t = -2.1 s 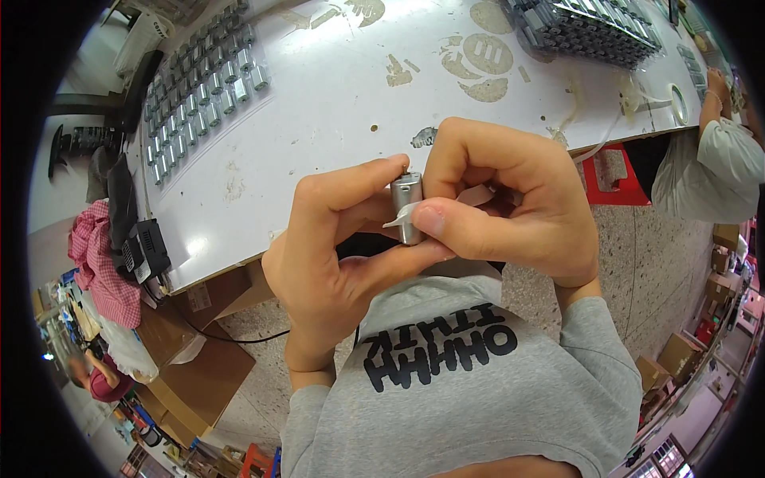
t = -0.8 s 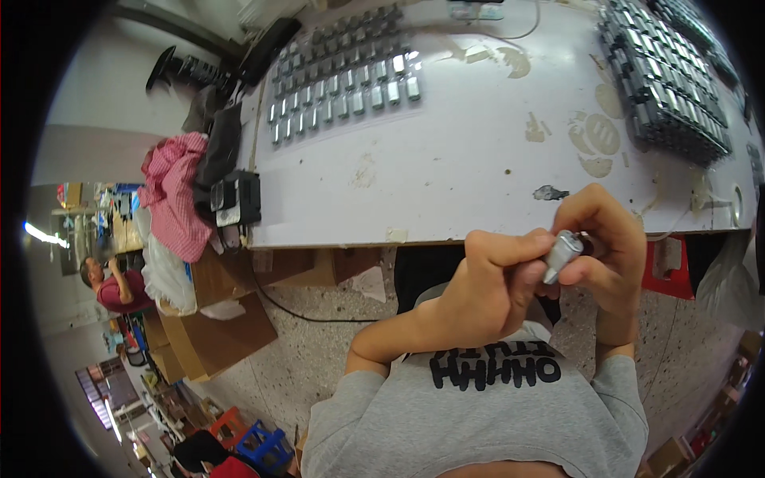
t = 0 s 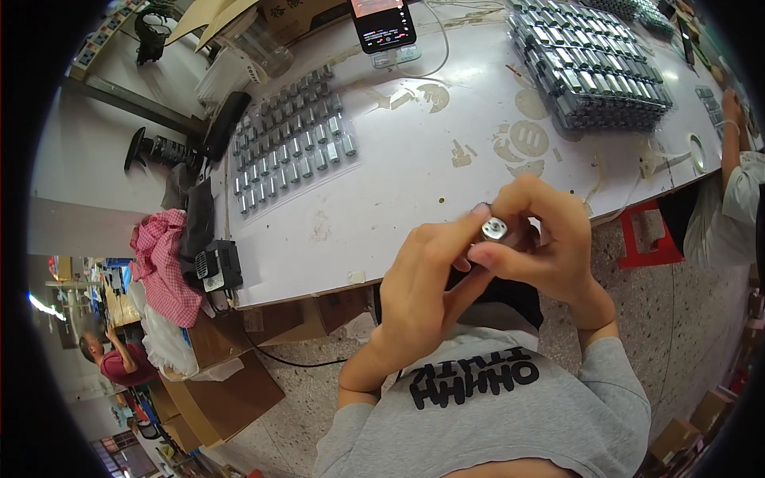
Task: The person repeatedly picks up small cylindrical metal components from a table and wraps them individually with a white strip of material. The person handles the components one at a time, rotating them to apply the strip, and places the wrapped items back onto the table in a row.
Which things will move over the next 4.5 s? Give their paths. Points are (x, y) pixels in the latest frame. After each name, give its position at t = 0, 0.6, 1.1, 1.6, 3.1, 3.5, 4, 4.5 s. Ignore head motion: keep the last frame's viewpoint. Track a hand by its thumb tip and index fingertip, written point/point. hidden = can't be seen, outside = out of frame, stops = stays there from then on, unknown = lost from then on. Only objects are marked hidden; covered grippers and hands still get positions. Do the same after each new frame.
small silver metal motor: (493, 232) (456, 241) (453, 242) (463, 250) (484, 253) (482, 245) (475, 237) (469, 226)
white tape strip: (508, 237) (470, 243) (450, 247) (500, 216) (512, 225) (487, 245) (481, 239) hidden
left hand: (485, 260)/(476, 208) (471, 270)/(434, 209) (426, 272)/(442, 194) (477, 259)/(448, 196) (494, 280)/(476, 207) (480, 270)/(471, 208) (487, 260)/(482, 206) (476, 239)/(461, 209)
right hand: (468, 257)/(501, 226) (486, 245)/(496, 243) (462, 252)/(465, 236) (458, 234)/(471, 235) (485, 276)/(490, 228) (501, 250)/(497, 225) (490, 241)/(493, 228) (491, 237)/(496, 231)

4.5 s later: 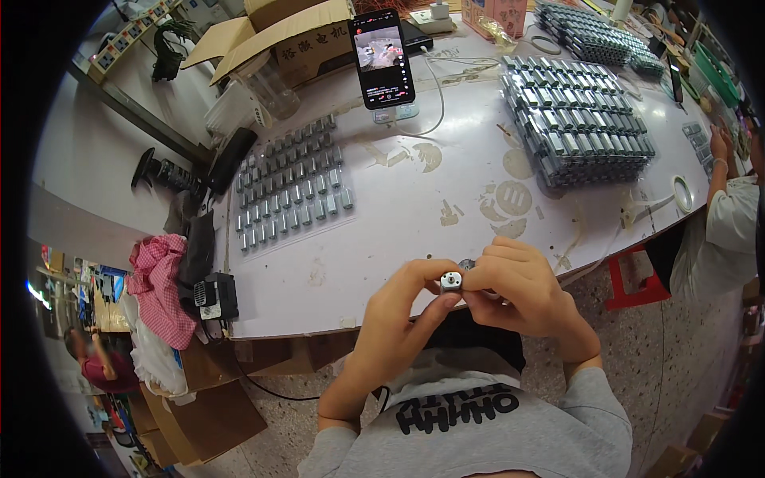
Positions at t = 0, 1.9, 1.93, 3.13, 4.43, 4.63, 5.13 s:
small silver metal motor: (451, 283) (260, 157) (260, 157) hidden hidden hidden hidden
small silver metal motor: hidden hidden hidden (305, 162) (425, 298) (425, 296) (434, 291)
white tape strip: hidden (462, 237) (462, 238) (448, 219) (427, 309) (427, 307) (464, 292)
left hand: (456, 294)/(444, 268) (257, 165)/(257, 159) (256, 163)/(256, 156) (303, 172)/(303, 160) (446, 322)/(414, 266) (446, 320)/(413, 263) (446, 321)/(423, 267)
right hand: (470, 293)/(473, 289) (464, 240)/(466, 238) (463, 242)/(464, 239) (459, 236)/(451, 226) (439, 308)/(453, 309) (439, 305)/(451, 304) (433, 308)/(460, 299)

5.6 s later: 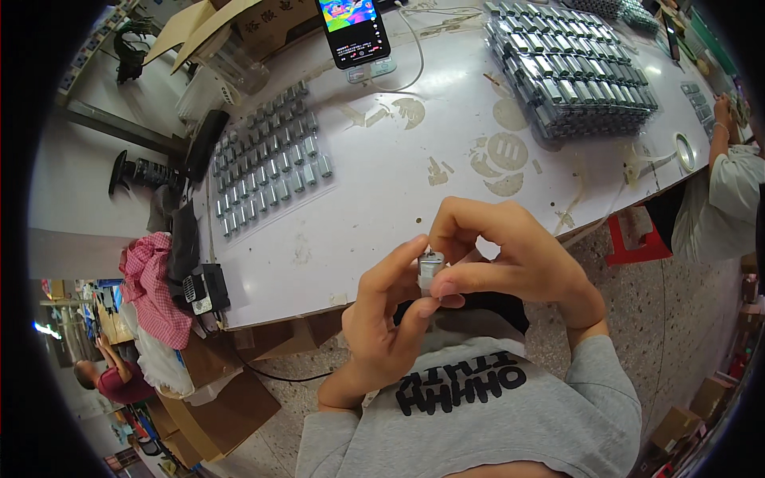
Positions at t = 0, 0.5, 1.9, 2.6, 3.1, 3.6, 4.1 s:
small silver metal motor: (430, 272) (450, 277) (424, 268) (432, 261) (427, 259) (424, 270) (421, 266)
white tape strip: (433, 280) (465, 276) (432, 266) (431, 266) (434, 260) (432, 270) (476, 236)
left hand: (436, 298)/(409, 243) (451, 307)/(430, 268) (442, 284)/(414, 237) (443, 305)/(405, 207) (452, 280)/(425, 227) (453, 303)/(403, 239) (428, 283)/(416, 213)
right hand: (433, 294)/(452, 258) (444, 327)/(438, 266) (448, 260)/(452, 253) (442, 278)/(445, 244) (448, 250)/(451, 246) (445, 261)/(457, 262) (433, 258)/(430, 250)

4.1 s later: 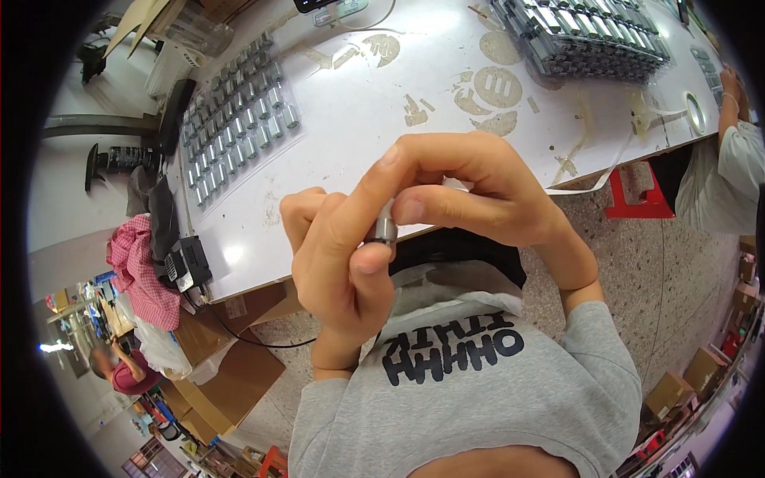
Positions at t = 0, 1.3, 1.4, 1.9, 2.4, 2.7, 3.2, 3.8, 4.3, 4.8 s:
small silver metal motor: (382, 225) (364, 206) (366, 209) (357, 179) (368, 174) (379, 161) (364, 159) (390, 202) (331, 52) outside
white tape strip: (454, 184) (368, 216) (370, 217) (366, 191) (373, 188) (467, 161) (436, 162) (547, 144) (543, 152) (552, 145)
left hand: (385, 250)/(376, 157) (351, 238)/(328, 155) (348, 237)/(329, 154) (357, 219)/(327, 145) (360, 206)/(371, 161) (376, 185)/(376, 155) (370, 183)/(360, 148) (398, 212)/(409, 207) (327, 46)/(344, 71) outside
right hand: (398, 213)/(396, 203) (387, 205)/(404, 187) (386, 207)/(404, 187) (397, 188)/(387, 166) (403, 188)/(406, 168) (413, 182)/(415, 168) (402, 187)/(404, 162) (411, 234)/(411, 230) (412, 228)/(415, 225) (429, 176)/(435, 171)

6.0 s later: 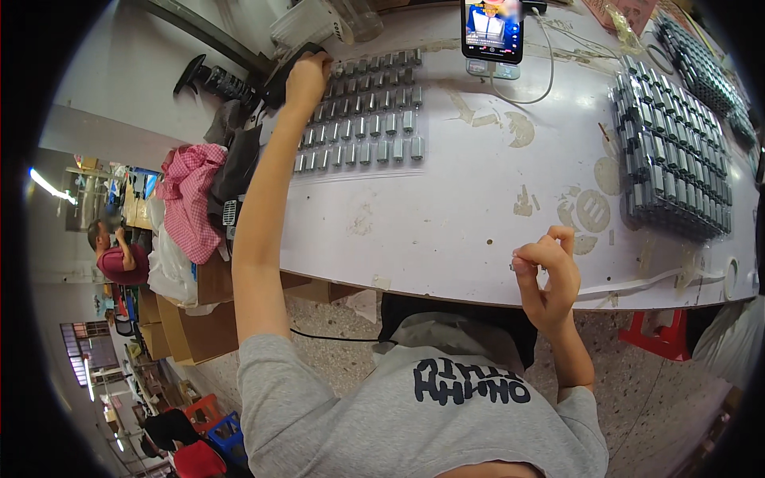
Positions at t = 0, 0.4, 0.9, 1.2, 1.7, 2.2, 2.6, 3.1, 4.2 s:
small silver metal motor: hidden hidden hidden hidden hidden (342, 65) (348, 45) (476, 21) (502, 279)
white tape strip: (598, 289) (601, 287) (600, 287) (600, 289) (603, 290) (604, 291) (613, 295) (643, 301) (510, 303)
left hand: (332, 63)/(328, 61) (336, 70)/(332, 66) (332, 68)/(328, 64) (333, 70)/(332, 63) (349, 65)/(344, 58) (353, 72)/(349, 63) (346, 40)/(350, 38) (483, 25)/(475, 22) (499, 322)/(511, 243)
right hand: (516, 256)/(521, 256) (517, 253)/(521, 256) (515, 254)/(519, 257) (516, 254)/(520, 256) (519, 250)/(520, 253) (523, 246)/(526, 220) (531, 247)/(529, 241) (567, 320)/(570, 307) (521, 315)/(529, 309)

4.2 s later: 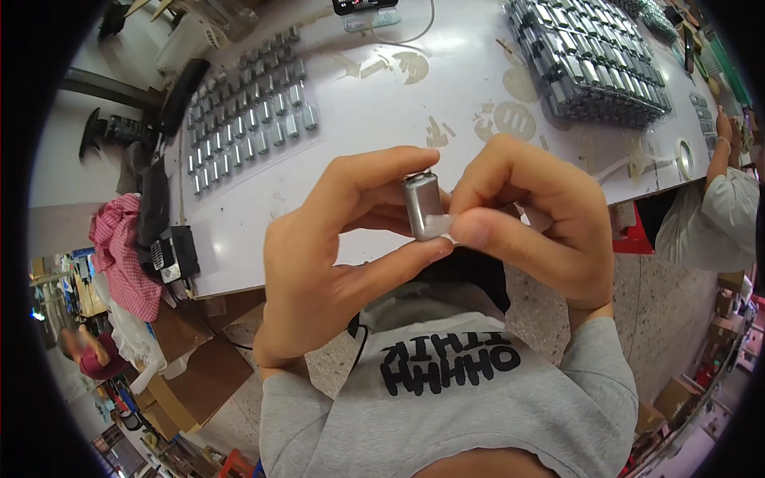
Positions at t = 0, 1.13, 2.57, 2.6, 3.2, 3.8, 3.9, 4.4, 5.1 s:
small silver metal motor: (424, 206) (411, 188) (394, 180) (396, 183) (409, 198) (405, 199) (407, 196) (410, 191) (402, 189)
white tape strip: (440, 226) (478, 177) (422, 187) (414, 192) (406, 199) (399, 211) (402, 204) stops
left hand: (441, 258)/(419, 160) (432, 236)/(399, 146) (424, 205)/(374, 138) (427, 208)/(376, 141) (438, 222)/(390, 155) (437, 231)/(387, 157) (437, 228)/(380, 153) (439, 227)/(379, 155) (436, 226)/(368, 147)
right hand: (458, 234)/(468, 227) (422, 196)/(445, 183) (454, 204)/(466, 185) (448, 206)/(461, 187) (437, 209)/(452, 195) (427, 200)/(442, 192) (431, 193)/(442, 189) (446, 192)/(451, 187) (437, 197)/(446, 188)

